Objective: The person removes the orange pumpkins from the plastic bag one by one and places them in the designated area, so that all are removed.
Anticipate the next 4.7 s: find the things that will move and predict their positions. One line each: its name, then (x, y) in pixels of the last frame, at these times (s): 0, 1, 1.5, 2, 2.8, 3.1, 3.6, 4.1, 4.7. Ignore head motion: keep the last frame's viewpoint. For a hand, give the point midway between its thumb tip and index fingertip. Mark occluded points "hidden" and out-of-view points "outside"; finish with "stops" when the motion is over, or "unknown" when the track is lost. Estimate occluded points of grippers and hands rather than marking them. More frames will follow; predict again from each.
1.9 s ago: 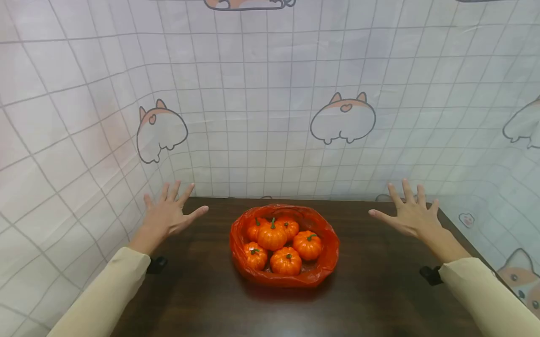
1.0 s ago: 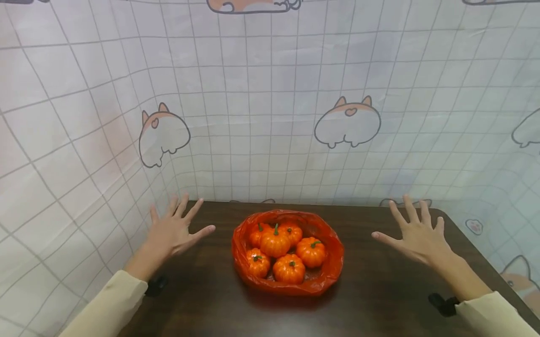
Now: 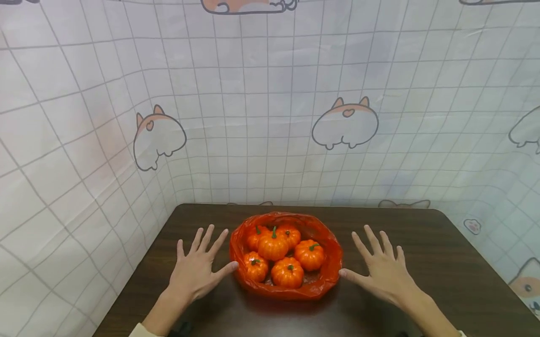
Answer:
small orange pumpkin: (273, 246) (273, 246) (273, 246) (273, 246) (274, 245) (274, 246) (273, 245) (280, 238) (289, 232)
left hand: (233, 243) (237, 224) (237, 222) (240, 223) stops
right hand: (343, 247) (303, 239) (287, 236) (280, 235) (276, 238) (276, 239) (276, 238) (281, 232) (290, 226)

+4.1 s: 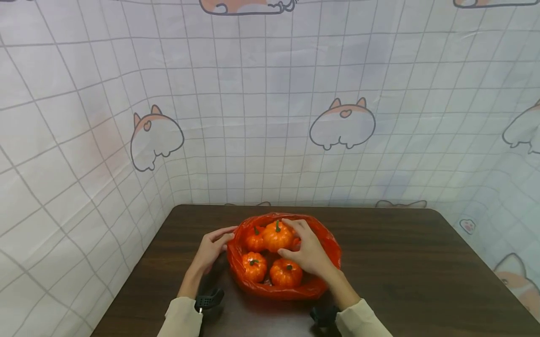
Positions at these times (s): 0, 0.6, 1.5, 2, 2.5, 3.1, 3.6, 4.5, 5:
small orange pumpkin: (278, 238) (287, 232) (309, 219) (325, 214) (336, 213) (344, 218) (350, 226) (352, 233) (352, 232)
right hand: (279, 232) (288, 226) (309, 216) (325, 211) (335, 210) (343, 214) (348, 223) (351, 229) (351, 229)

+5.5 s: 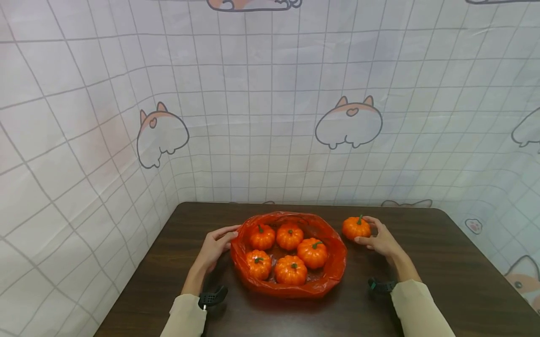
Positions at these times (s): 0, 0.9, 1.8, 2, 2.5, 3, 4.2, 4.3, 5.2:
right hand: (355, 226) (353, 224) (364, 224) (364, 219) (335, 220) (321, 230) (313, 241) (312, 242) (309, 247)

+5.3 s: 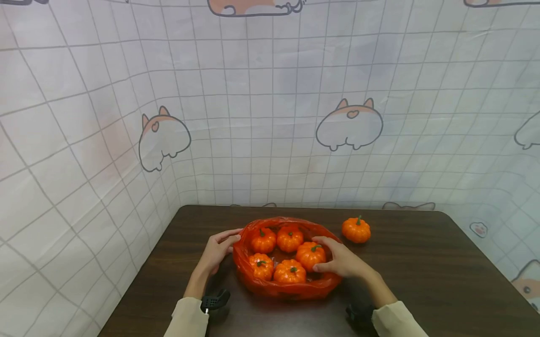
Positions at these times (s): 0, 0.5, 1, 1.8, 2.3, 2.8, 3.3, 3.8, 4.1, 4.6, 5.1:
small orange pumpkin: (310, 256) (312, 251) (312, 247) (326, 236) (338, 229) (353, 224) (369, 220) (381, 222) (385, 225) (388, 232) (387, 238)
right hand: (310, 249) (312, 245) (313, 240) (326, 229) (338, 224) (352, 219) (366, 216) (377, 216) (381, 219) (384, 227) (383, 231)

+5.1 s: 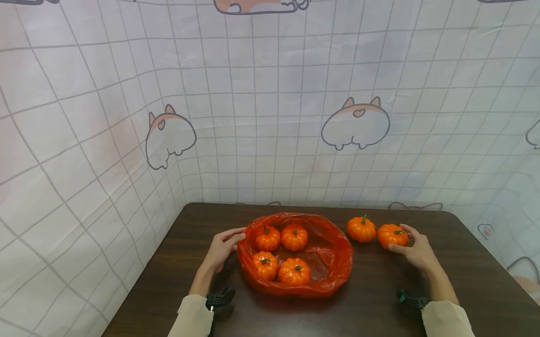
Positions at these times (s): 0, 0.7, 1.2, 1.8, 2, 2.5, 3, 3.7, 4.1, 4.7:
small orange pumpkin: (392, 238) (392, 236) (391, 232) (390, 232) (390, 232) (386, 232) (383, 231) stops
right hand: (389, 231) (389, 229) (388, 227) (386, 226) (386, 226) (382, 226) (380, 225) (392, 223) (379, 206) (318, 229)

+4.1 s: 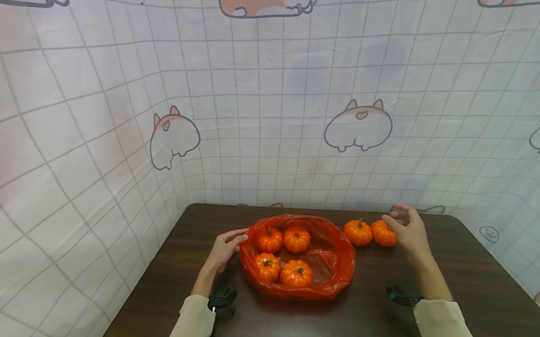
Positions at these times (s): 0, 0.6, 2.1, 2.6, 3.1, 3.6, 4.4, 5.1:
small orange pumpkin: (296, 274) (296, 274) (294, 275) (299, 267) (309, 252) (323, 239) (345, 227) (372, 218)
right hand: (382, 208) (320, 231) (295, 266) (300, 255) (309, 243) (323, 232) (346, 221) (373, 213)

